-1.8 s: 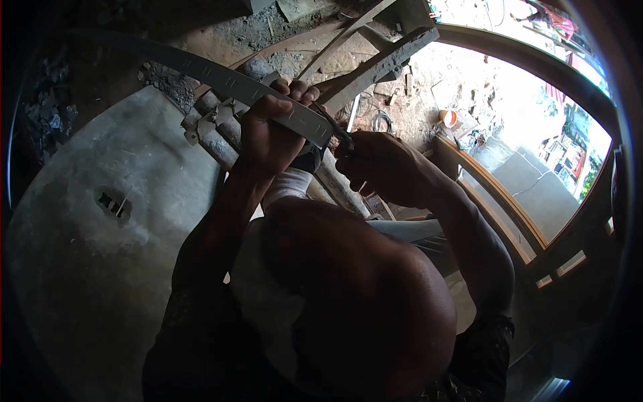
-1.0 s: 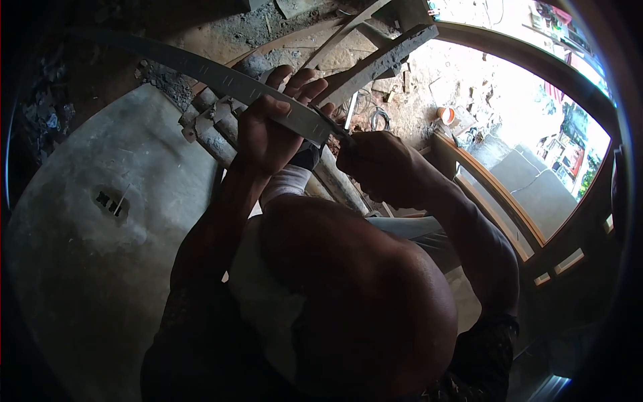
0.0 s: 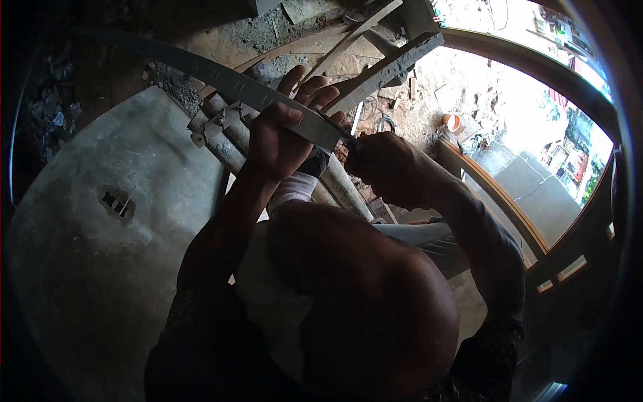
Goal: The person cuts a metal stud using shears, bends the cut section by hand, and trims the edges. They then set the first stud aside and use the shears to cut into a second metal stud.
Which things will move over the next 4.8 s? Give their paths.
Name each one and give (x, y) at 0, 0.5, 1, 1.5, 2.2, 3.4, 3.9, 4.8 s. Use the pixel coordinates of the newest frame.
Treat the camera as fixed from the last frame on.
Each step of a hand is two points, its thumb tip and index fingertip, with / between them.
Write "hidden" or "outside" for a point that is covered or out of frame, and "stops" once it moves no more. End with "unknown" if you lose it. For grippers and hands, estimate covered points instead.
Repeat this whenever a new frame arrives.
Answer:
gray metal stud: (239, 87) (239, 85) (241, 90) (233, 89) (227, 90) (225, 93) stops
metal shears: (348, 141) (349, 139) (379, 160) (370, 160) (345, 153) stops
left hand: (292, 111)/(304, 65) (292, 108)/(304, 63) (277, 85)/(298, 94) (259, 80)/(278, 89) (273, 83)/(275, 94) (273, 90)/(273, 95) (277, 90)/(276, 97) (280, 93)/(279, 100)
right hand: (351, 163)/(359, 163) (349, 164)/(357, 170) (382, 184)/(386, 187) (375, 185)/(373, 187) (356, 182)/(350, 182) (360, 188)/(346, 190) (360, 182)/(345, 182) (358, 186)/(356, 180)

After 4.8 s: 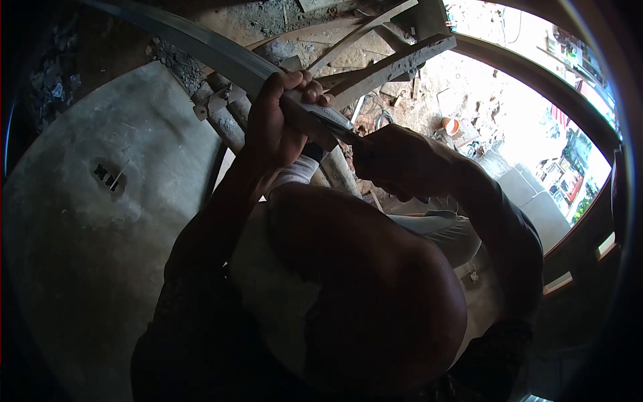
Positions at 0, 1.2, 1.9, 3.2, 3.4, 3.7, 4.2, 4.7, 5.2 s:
gray metal stud: (239, 65) (236, 55) (241, 52) (244, 60) stops
metal shears: (352, 138) (372, 120) (365, 118) (376, 144) (380, 147) (379, 162) (362, 138) stops
left hand: (296, 70)/(294, 77) (242, 57)/(302, 70) (255, 52)/(311, 68) (286, 62)/(301, 69) (282, 52)/(296, 62) (278, 50)/(293, 59) (284, 54)/(293, 64) (285, 55)/(292, 68) (284, 53)/(296, 69)
right hand: (363, 172)/(361, 167) (381, 124)/(394, 115) (371, 123)/(390, 118) (381, 170)/(361, 151) (394, 160)/(373, 144) (386, 184)/(382, 165) (369, 160)/(376, 151) (367, 156)/(374, 151) (370, 153)/(375, 155)

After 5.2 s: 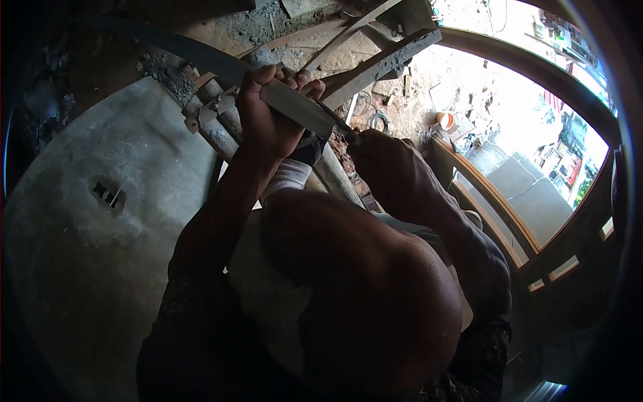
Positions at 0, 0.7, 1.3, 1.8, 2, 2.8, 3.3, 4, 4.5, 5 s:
left hand: (266, 61)/(279, 76) (272, 64)/(278, 79) (272, 63)/(279, 78) (270, 52)/(273, 64) (274, 55)/(275, 68) (276, 55)/(279, 68) (259, 57)/(263, 66) (258, 64)/(260, 74) stops
right hand: (358, 154)/(364, 155) (351, 150)/(357, 153) (353, 146)/(359, 153) (349, 143)/(357, 147) (350, 144)/(357, 148) (352, 147)/(351, 140) (364, 159)/(355, 157) (356, 162)/(350, 167) (349, 168)/(342, 165) (357, 173)/(346, 169)

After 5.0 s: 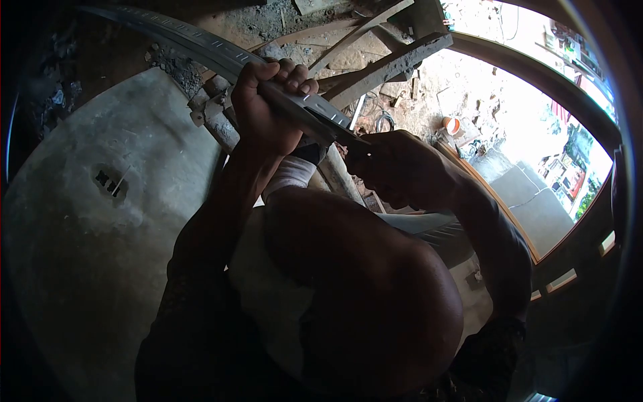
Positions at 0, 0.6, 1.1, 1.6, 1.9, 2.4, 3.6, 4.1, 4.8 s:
gray metal stud: (228, 59) (228, 61) (229, 62) (236, 53) (227, 49) (225, 52) (242, 55) (239, 59) (238, 60)
metal shears: (352, 142) (351, 140) (353, 140) (389, 146) (380, 124) (373, 103) (392, 149) (367, 143) (364, 138)
left hand: (270, 62)/(269, 73) (272, 62)/(271, 74) (276, 61)/(275, 72) (265, 36)/(287, 56) (233, 49)/(288, 56) (234, 52)/(289, 60) (271, 48)/(290, 56) (247, 48)/(286, 57) (252, 48)/(287, 57)
right hand: (361, 174)/(351, 169) (356, 165)/(346, 165) (353, 165)/(355, 165) (403, 154)/(409, 133) (388, 129)/(402, 107) (379, 120)/(387, 109) (385, 177)/(385, 154) (362, 169)/(374, 155) (360, 160)/(369, 158)

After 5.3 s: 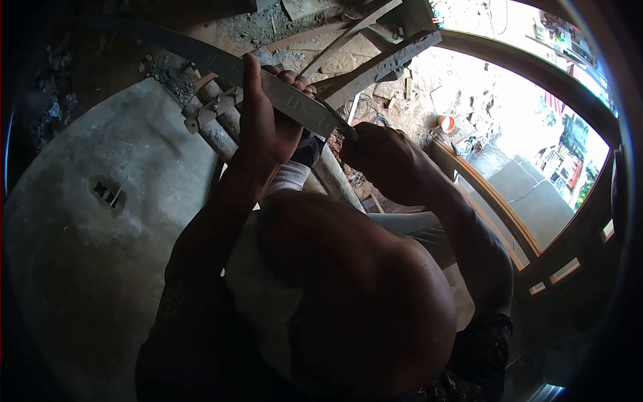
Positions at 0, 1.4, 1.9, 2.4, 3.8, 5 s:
gray metal stud: (229, 68) (232, 68) (238, 71) (237, 73) (237, 73) (240, 79)
metal shears: (349, 132) (347, 132) (372, 152) (352, 140) (351, 142) (346, 136)
left hand: (245, 55)/(275, 67) (244, 58)/(277, 65) (218, 60)/(276, 65) (205, 66)/(270, 69) (204, 66)/(270, 70) (213, 64)/(272, 76)
right hand: (350, 155)/(349, 153) (344, 156)/(352, 152) (372, 175)/(375, 179) (353, 163)/(352, 163) (356, 161)/(347, 168) (349, 160)/(349, 168)

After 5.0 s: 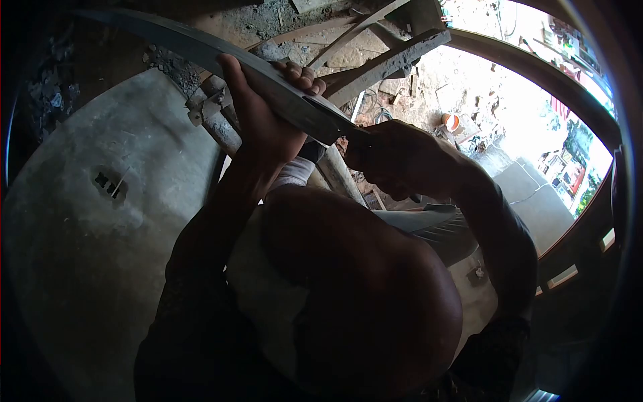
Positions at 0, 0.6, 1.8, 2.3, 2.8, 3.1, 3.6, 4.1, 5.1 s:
gray metal stud: (247, 71) (253, 67) (232, 53) (237, 56) (221, 51) (219, 53) (225, 48) (230, 41) (227, 44)
metal shears: (354, 134) (408, 134) (358, 111) (383, 86) (377, 46) (352, 23) (350, 69) (398, 93) (360, 64)
left hand: (220, 56)/(280, 69) (225, 54)/(286, 61) (233, 56)/(288, 62) (220, 53)/(286, 57) (207, 51)/(276, 63) (208, 56)/(268, 68) (209, 48)/(272, 60) (209, 41)/(277, 52) (200, 42)/(273, 46)
right hand: (356, 158)/(355, 165) (418, 151)/(423, 139) (370, 118)/(382, 110) (352, 130)/(386, 81) (334, 96)/(379, 33) (316, 79)/(353, 14) (338, 98)/(338, 56) (348, 125)/(362, 86) (321, 86)/(334, 59)

